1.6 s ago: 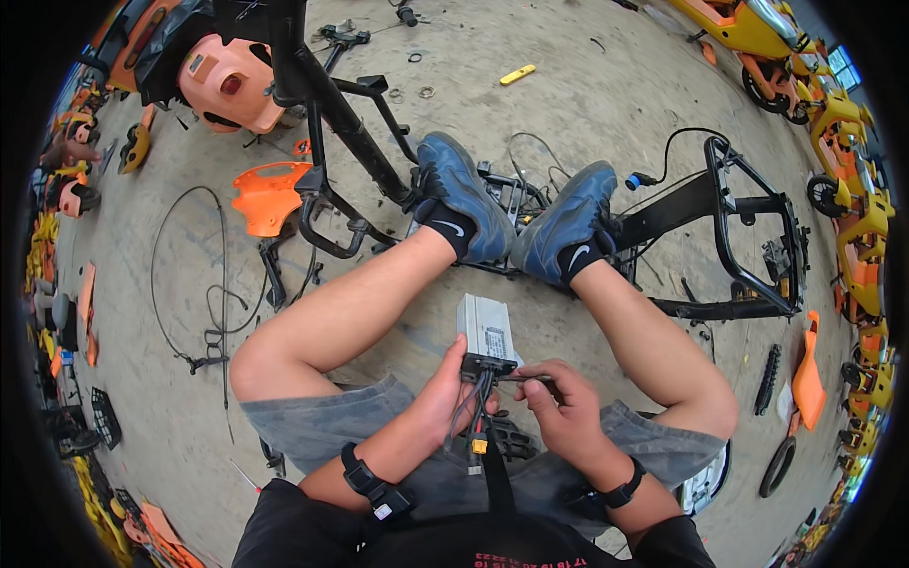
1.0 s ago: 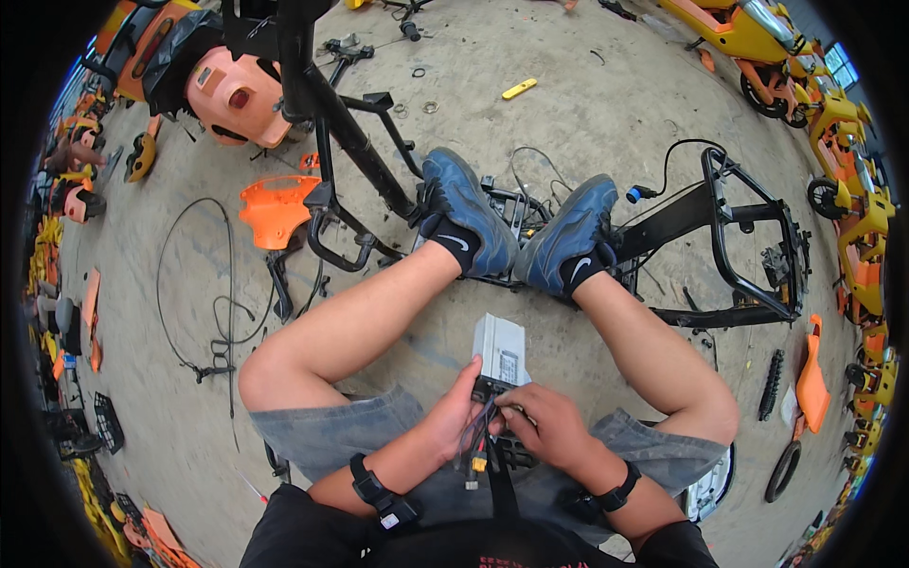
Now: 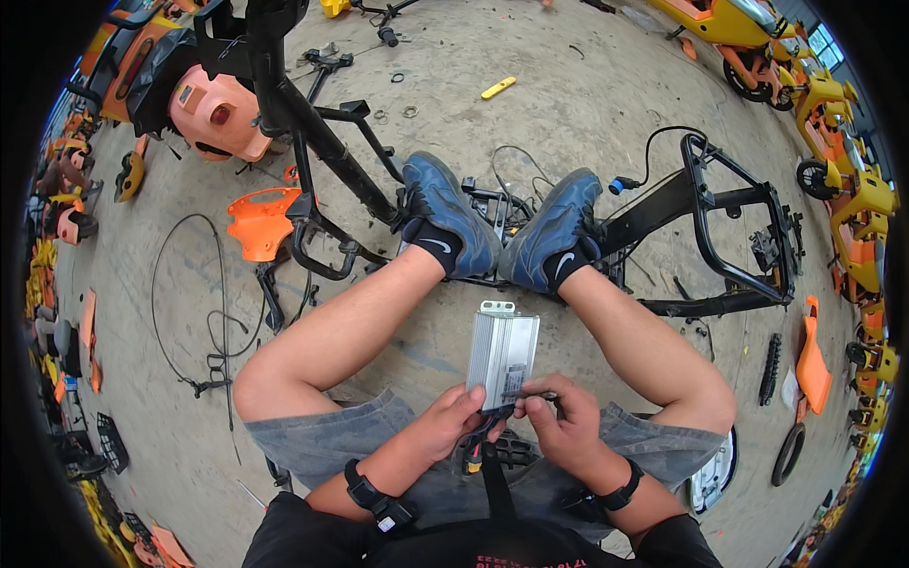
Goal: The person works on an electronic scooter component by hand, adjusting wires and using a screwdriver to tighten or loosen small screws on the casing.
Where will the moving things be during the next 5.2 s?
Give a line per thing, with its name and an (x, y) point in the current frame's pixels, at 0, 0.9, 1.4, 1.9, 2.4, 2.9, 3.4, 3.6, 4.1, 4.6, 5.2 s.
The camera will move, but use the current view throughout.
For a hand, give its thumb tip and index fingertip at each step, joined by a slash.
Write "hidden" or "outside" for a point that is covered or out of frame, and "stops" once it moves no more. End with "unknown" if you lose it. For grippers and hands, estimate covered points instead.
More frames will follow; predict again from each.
silver scooter controller with wires: (503, 356) (512, 363) (515, 363) (513, 362) (514, 363) (516, 365) (516, 365) (514, 363) (514, 362) (507, 349) (522, 352)
dark metal screwdriver bit: (537, 395) (540, 380) (554, 379) (537, 385) (540, 380) (546, 377) (582, 348) (571, 355) (570, 353) (569, 342) hidden
left hand: (476, 384)/(516, 399) (489, 392)/(517, 404) (485, 386)/(517, 400) (482, 386)/(514, 398) (486, 387)/(516, 400) (488, 388)/(518, 402) (491, 390)/(516, 401) (488, 385)/(516, 399) (486, 382)/(513, 400) (489, 358)/(513, 378) (517, 394)/(506, 336)
right hand: (527, 402)/(525, 389) (542, 387)/(540, 372) (555, 388)/(556, 373) (537, 397)/(536, 382) (540, 390)/(541, 374) (545, 388)/(547, 372) (578, 360)/(580, 345) (571, 366)/(571, 352) (569, 364)/(569, 350) (564, 348)/(561, 337) (551, 358)/(545, 352)

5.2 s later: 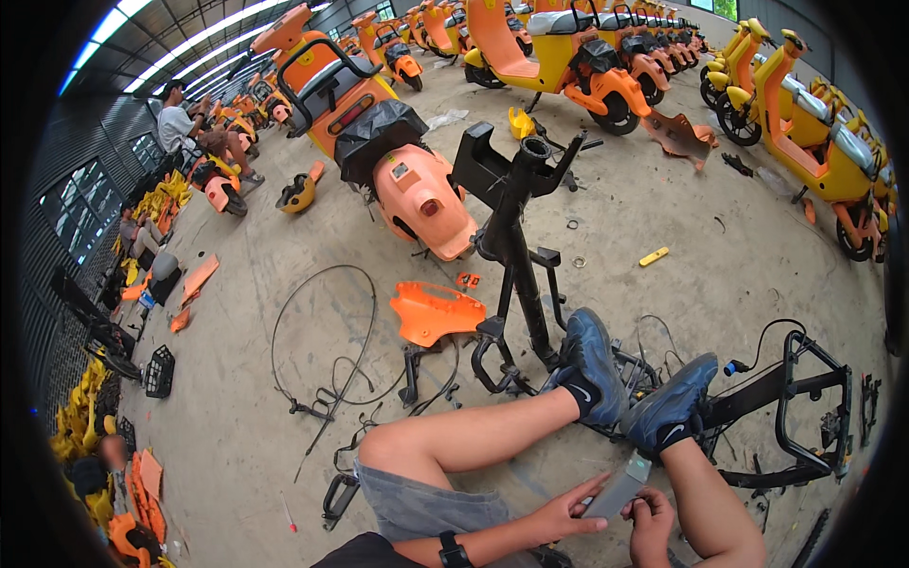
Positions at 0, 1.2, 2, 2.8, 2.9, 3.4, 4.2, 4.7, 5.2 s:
silver scooter controller with wires: (618, 491) (606, 507) (555, 458) (578, 473) (579, 474) (589, 486) stops
dark metal screwdriver bit: hidden hidden (658, 490) (628, 504) (623, 507) (609, 503) (588, 503) hidden hidden
left hand: (603, 522)/(608, 477) (602, 526)/(609, 505) (561, 463)/(580, 465) (579, 481)/(587, 472) (579, 482)/(587, 474) (586, 497)/(591, 486) (580, 512)/(588, 502) stops
right hand: (635, 502)/(632, 497) (629, 511)/(602, 511) (652, 492)/(656, 476) (630, 511)/(640, 504) (619, 514)/(627, 506) (610, 512)/(619, 503) (593, 518)/(601, 509) stops

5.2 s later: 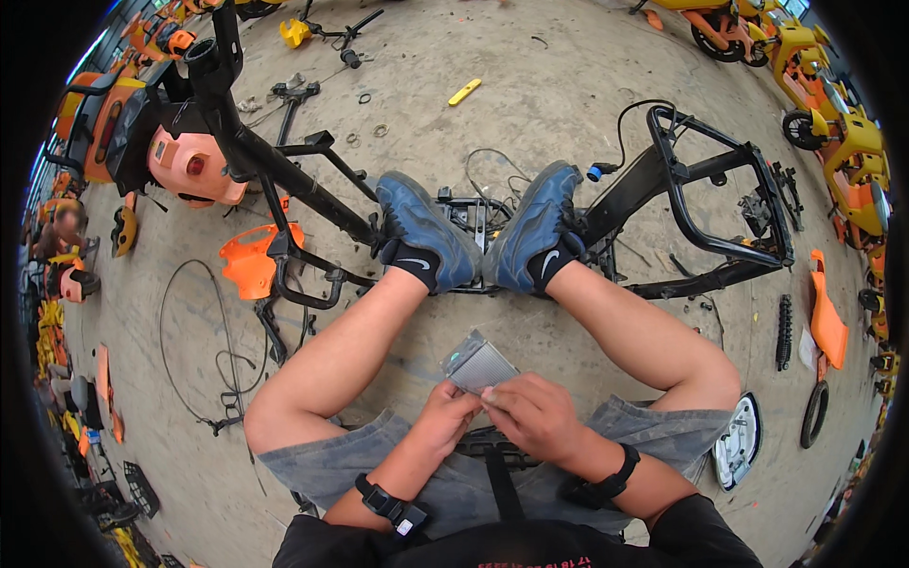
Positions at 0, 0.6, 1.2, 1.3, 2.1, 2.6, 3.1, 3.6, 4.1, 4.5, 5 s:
dark metal screwdriver bit: hidden hidden (506, 383) (518, 377) (521, 378) (527, 366) (495, 394) (508, 376) (520, 359) (512, 361) (505, 372)
left hand: (483, 395)/(487, 377) (493, 400)/(494, 378) (501, 400)/(490, 386) (500, 399)/(488, 384) (486, 386)/(484, 365) (494, 392)/(490, 368) (491, 389)/(484, 366) (485, 388)/(470, 361) (479, 386)/(463, 358) (480, 388)/(466, 360) (485, 391)/(472, 366)
right hand: (492, 407)/(492, 396) (490, 410)/(486, 395) (507, 389)/(506, 376) (512, 384)/(512, 372) (511, 388)/(521, 370) (510, 376)/(515, 366) (501, 390)/(507, 375) (517, 370)/(525, 358) (518, 373)/(526, 367) (515, 372)/(520, 370) (515, 375)/(508, 400)

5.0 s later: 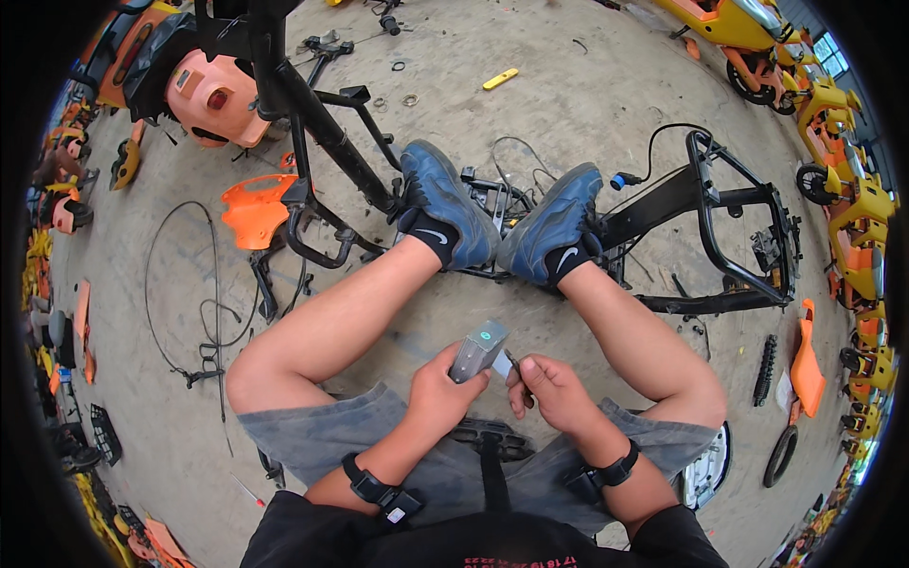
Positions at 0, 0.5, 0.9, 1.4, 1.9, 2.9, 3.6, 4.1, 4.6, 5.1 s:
silver scooter controller with wires: (479, 352) (478, 352) (485, 357) (477, 355) (467, 335) (424, 328) (428, 381) (355, 448) (589, 261) (553, 234)
dark metal screwdriver bit: (513, 359) (520, 350) (525, 344) (531, 336) (538, 327) hidden hidden hidden hidden (620, 249)
left hand: (486, 376)/(475, 349) (487, 374)/(476, 349) (489, 368)/(487, 352) (484, 367)/(481, 346) (465, 341)/(465, 326) (389, 298)/(453, 305) (372, 346)/(469, 359) (199, 394)/(421, 334) (639, 159)/(612, 207) (550, 149)/(592, 208)
right hand: (524, 363)/(511, 388) (513, 367)/(519, 373) (516, 362)/(526, 370) (529, 353)/(538, 358) (542, 332)/(551, 339) (716, 531)/(714, 482) (617, 284)/(619, 244) (548, 210)/(532, 202) (589, 231)/(564, 240) (641, 264)/(618, 250)

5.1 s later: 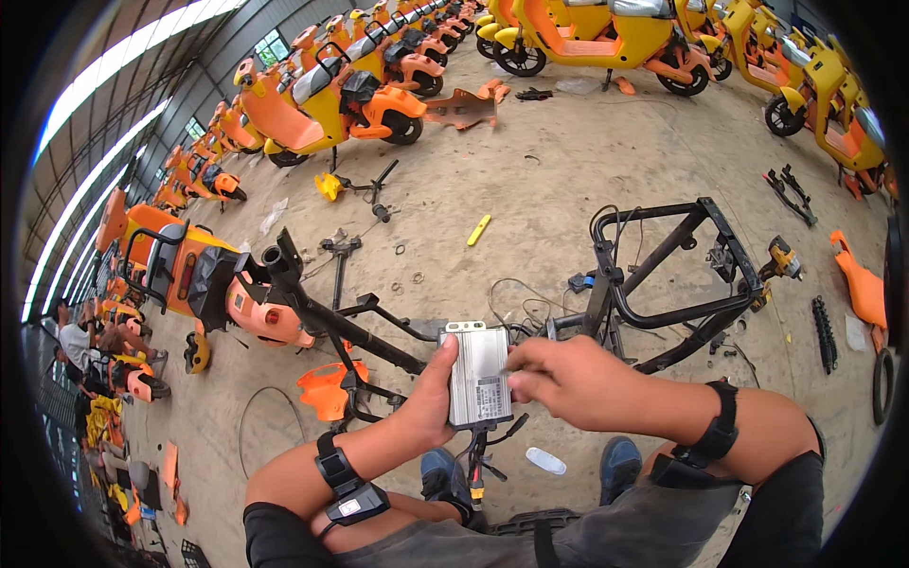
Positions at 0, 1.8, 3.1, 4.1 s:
silver scooter controller with wires: (477, 375) (532, 393) (525, 400) (528, 406)
dark metal screwdriver bit: (508, 372) hidden (509, 353) hidden
left hand: (451, 332)/(507, 345) (547, 420)/(556, 369) (540, 424)/(544, 375) (542, 427)/(549, 385)
right hand: (518, 377)/(516, 370) (518, 366)/(518, 351) (518, 360)/(497, 342) (516, 373)/(502, 368)

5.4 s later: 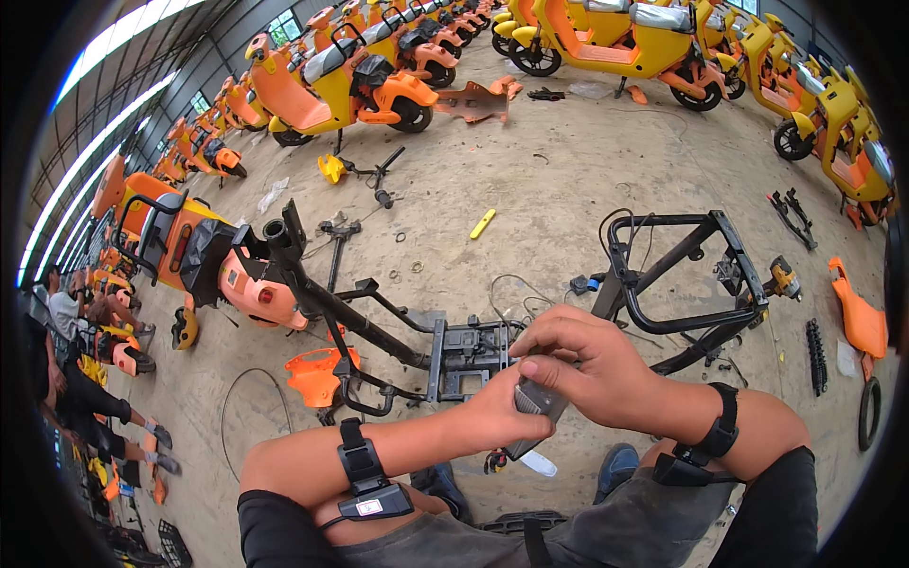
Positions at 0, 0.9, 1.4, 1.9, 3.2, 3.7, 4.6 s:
silver scooter controller with wires: (538, 403) (516, 387) (457, 337) (468, 318) (554, 380) (528, 375) (524, 420)
left hand: (551, 422)/(569, 376) (518, 390)/(534, 327) (425, 305)/(466, 284) (424, 267)/(481, 269) (560, 402)/(571, 359) (507, 320)/(516, 315) (538, 346)/(566, 357)
right hand: (531, 369)/(517, 351) (569, 315)/(554, 305) (519, 362)/(526, 366) (490, 404)/(524, 412) (554, 339)/(542, 364) (542, 348)/(550, 389) (559, 368)/(546, 346)

